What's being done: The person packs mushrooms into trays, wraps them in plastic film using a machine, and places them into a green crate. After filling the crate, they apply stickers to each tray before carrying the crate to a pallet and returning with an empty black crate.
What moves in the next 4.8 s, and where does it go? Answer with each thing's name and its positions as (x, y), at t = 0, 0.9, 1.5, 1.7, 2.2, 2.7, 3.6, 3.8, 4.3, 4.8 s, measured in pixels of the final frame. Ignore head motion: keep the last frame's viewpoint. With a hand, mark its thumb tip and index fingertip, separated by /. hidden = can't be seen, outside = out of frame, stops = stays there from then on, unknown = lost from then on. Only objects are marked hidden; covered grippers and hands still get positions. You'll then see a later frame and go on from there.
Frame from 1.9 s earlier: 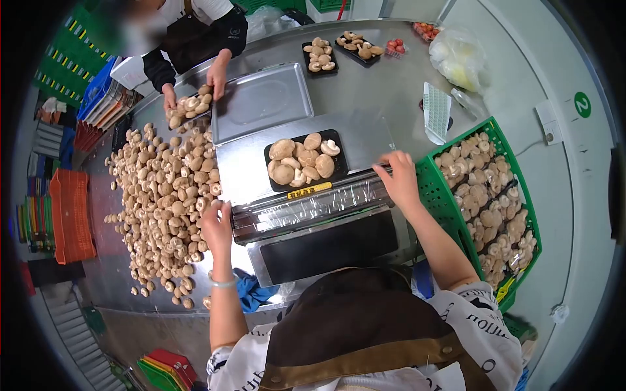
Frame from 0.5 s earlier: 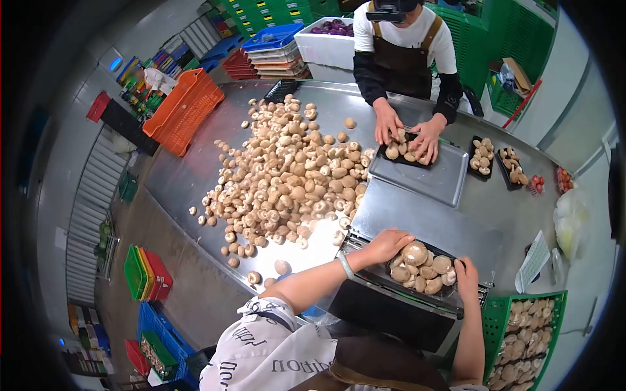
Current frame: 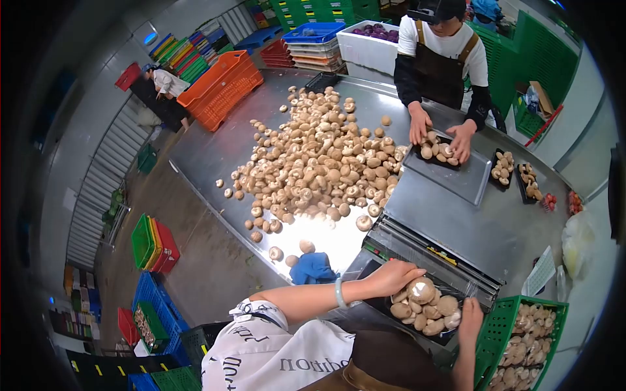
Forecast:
black tray of mushrooms: (425, 307) (412, 329) (410, 374) outside outside outside outside stops
clear plastic wrap film: (437, 291) (418, 320) (412, 372) outside outside outside outside outside hidden hidden
green crate of wrapped mushroom trays: (521, 345) (521, 345) (521, 345) (521, 345) (521, 345) (521, 345) (503, 384) (496, 371) (490, 365) (505, 366)
sheet of green and white stickers: (539, 273) (539, 273) (539, 273) (539, 273) (539, 273) (539, 273) (539, 273) (539, 273) (539, 273) (582, 280)
left hand: (423, 273)/(411, 278) (395, 290)/(398, 283) (418, 351)/(431, 347) (394, 388)/(426, 382) outside outside (555, 327)/(564, 313) (542, 308)/(540, 298) (537, 266)/(527, 263) (574, 273)/(575, 267)
right hand: (468, 300)/(465, 306) (454, 359)/(456, 358) (429, 355)/(426, 354) (395, 368)/(395, 369) outside unknown

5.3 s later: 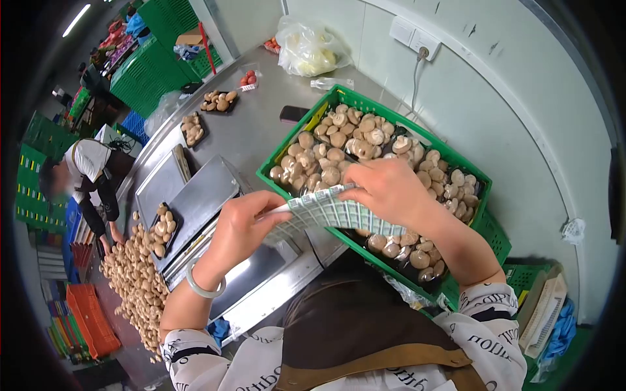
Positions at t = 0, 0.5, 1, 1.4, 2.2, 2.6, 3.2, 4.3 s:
sheet of green and white stickers: (333, 215) (323, 266) (296, 248) (287, 240) (331, 248) (347, 249) (376, 263) (426, 287)
left hand: (285, 215)/(281, 206) (290, 239)/(285, 237) (266, 229)/(264, 233) (258, 230)/(256, 233) (294, 234)/(292, 236) (311, 231)/(308, 232) (347, 236)/(343, 238) (402, 250)/(398, 250)
right hand: (343, 198)/(354, 182) (320, 238)/(323, 218) (295, 211)/(297, 201) (329, 130)/(330, 128) (354, 147)/(355, 140) (383, 172)/(387, 163) (379, 240)/(384, 232) (422, 253)/(427, 239)

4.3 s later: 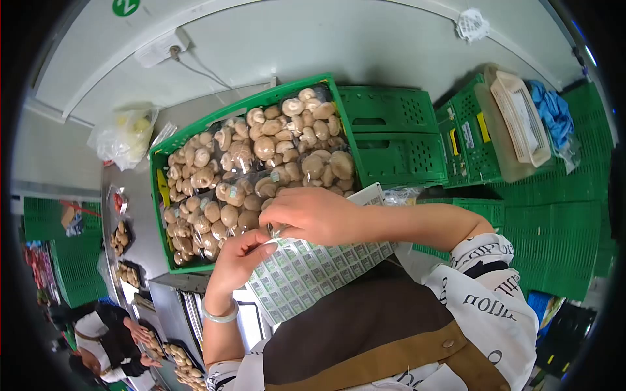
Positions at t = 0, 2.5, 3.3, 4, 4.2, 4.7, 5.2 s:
sheet of green and white stickers: (318, 266) (362, 176) (325, 240) (278, 289) (266, 295) (245, 294) (232, 295)
left hand: (274, 248)/(274, 249) (340, 162)/(339, 148) (319, 218)/(302, 217) (268, 272)/(261, 274) (250, 282)/(246, 283) (226, 284)/(226, 284) (215, 285)/(215, 286)
right hand: (285, 239)/(273, 227) (400, 174)/(407, 165) (372, 185)/(381, 159) (260, 195)/(262, 182) (304, 95)/(307, 89) (267, 109)/(259, 106) (262, 101)/(255, 95)

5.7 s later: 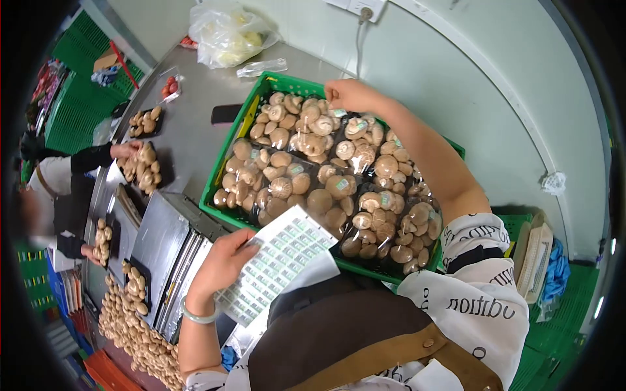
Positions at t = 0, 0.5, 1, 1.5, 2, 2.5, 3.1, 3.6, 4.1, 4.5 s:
sheet of green and white stickers: (276, 264) (266, 253) (263, 259) (261, 262) (268, 264) (258, 271) (183, 198) (194, 189) (166, 159) (208, 147)
left hand: (257, 249)/(258, 244) (253, 230)/(248, 218) (237, 236)/(235, 236) (237, 237)/(234, 240) (249, 245)/(244, 242) (246, 245)/(243, 247) (153, 202)/(159, 210) (167, 179)/(167, 174) (149, 164)/(150, 162) (228, 143)/(218, 132)
right hand: (332, 108)/(331, 100) (267, 222)/(261, 203) (266, 225)/(261, 211) (262, 227)/(261, 214) (281, 230)/(286, 216) (272, 238)/(260, 234) (285, 95)/(288, 93) (182, 134)/(173, 121) (311, 132)/(316, 102) (320, 209)/(318, 171)

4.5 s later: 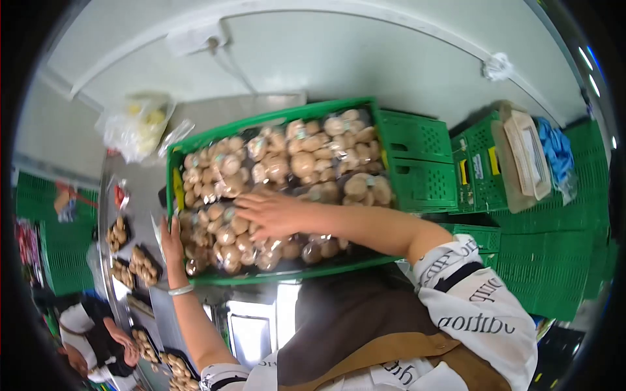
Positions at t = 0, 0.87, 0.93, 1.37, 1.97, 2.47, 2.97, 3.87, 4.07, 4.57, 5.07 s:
green crate of wrapped mushroom trays: (281, 193) (347, 192) (356, 196) (446, 287) outside outside outside outside outside outside outside
left hand: (170, 223)/(161, 218) (337, 182)/(336, 180) (347, 187)/(345, 184) (440, 258)/(437, 256) (493, 378)/(491, 377) outside outside outside outside outside outside
right hand: (258, 239)/(237, 209) (385, 178)/(387, 179) (392, 186)/(394, 187) (491, 324)/(485, 320) outside outside outside outside outside outside outside

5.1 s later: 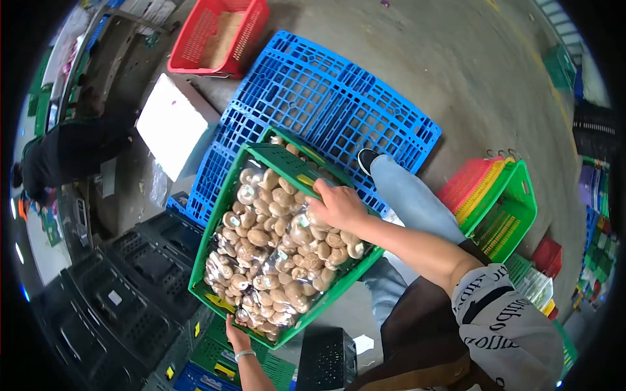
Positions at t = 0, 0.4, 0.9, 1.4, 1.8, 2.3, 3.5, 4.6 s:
green crate of wrapped mushroom trays: (281, 246) (299, 260) (288, 284) (261, 352) (269, 377) stops
empty black crate: (327, 360) (327, 360) (327, 360) (327, 360) (327, 360) (327, 360) (327, 360) outside
left hand: (225, 314)/(232, 316) (237, 348)/(249, 350) (240, 359)/(244, 356) (248, 383)/(243, 378) outside outside outside outside
right hand: (310, 200)/(322, 193) (332, 201)/(342, 193) (321, 234)/(338, 222) (347, 237)/(354, 214) (464, 382)/(463, 374) outside outside outside

